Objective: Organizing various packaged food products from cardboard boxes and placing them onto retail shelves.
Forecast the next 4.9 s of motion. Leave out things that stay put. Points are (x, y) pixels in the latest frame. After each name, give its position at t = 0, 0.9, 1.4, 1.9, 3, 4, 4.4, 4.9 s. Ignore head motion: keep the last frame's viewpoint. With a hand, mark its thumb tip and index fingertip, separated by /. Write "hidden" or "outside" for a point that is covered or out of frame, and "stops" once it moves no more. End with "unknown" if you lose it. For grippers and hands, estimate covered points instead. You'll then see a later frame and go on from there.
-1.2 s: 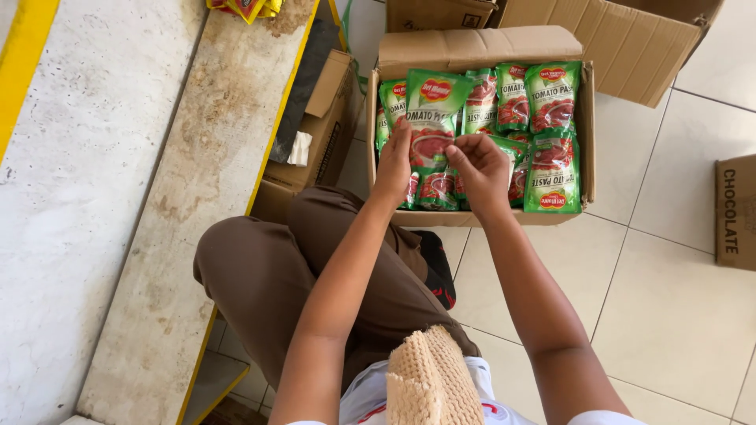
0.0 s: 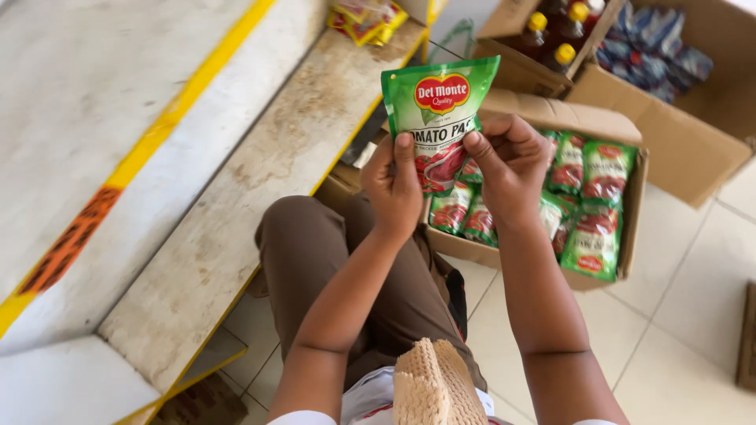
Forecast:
green Del Monte tomato paste pouch: (439, 124) outside outside outside hidden hidden hidden hidden
green Del Monte tomato paste pouch: hidden hidden hidden hidden hidden (505, 135) (530, 118) (520, 83)
left hand: (405, 139)/(417, 153) outside outside outside (518, 128)/(526, 108) (503, 156)/(490, 155) (508, 142)/(512, 131) (495, 149)/(489, 105)
right hand: (469, 134)/(476, 135) outside outside outside (528, 118)/(532, 90) (525, 144)/(514, 149) (531, 149)/(529, 136) (514, 140)/(513, 104)

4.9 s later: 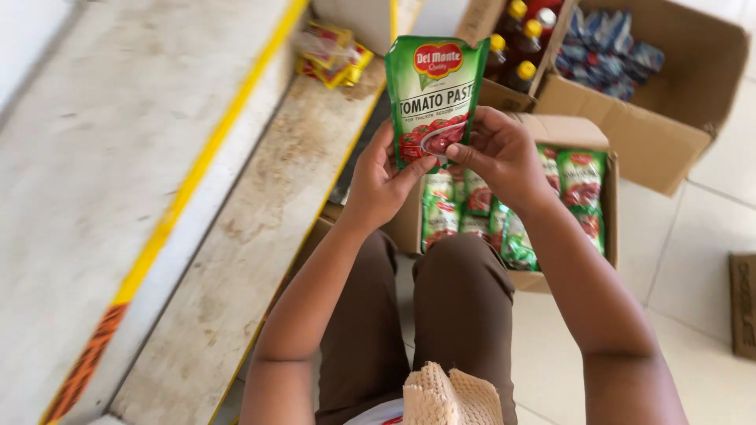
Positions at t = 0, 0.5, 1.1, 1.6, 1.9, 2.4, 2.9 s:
green Del Monte tomato paste pouch: (435, 100) outside outside outside outside outside hidden
left hand: (431, 161)/(420, 120) (71, 319)/outside outside outside outside outside/(139, 392) (477, 188)/(483, 186)
right hand: (448, 150)/(445, 117) (138, 268)/(101, 222) outside outside outside (78, 341)/(59, 308) (503, 188)/(507, 180)

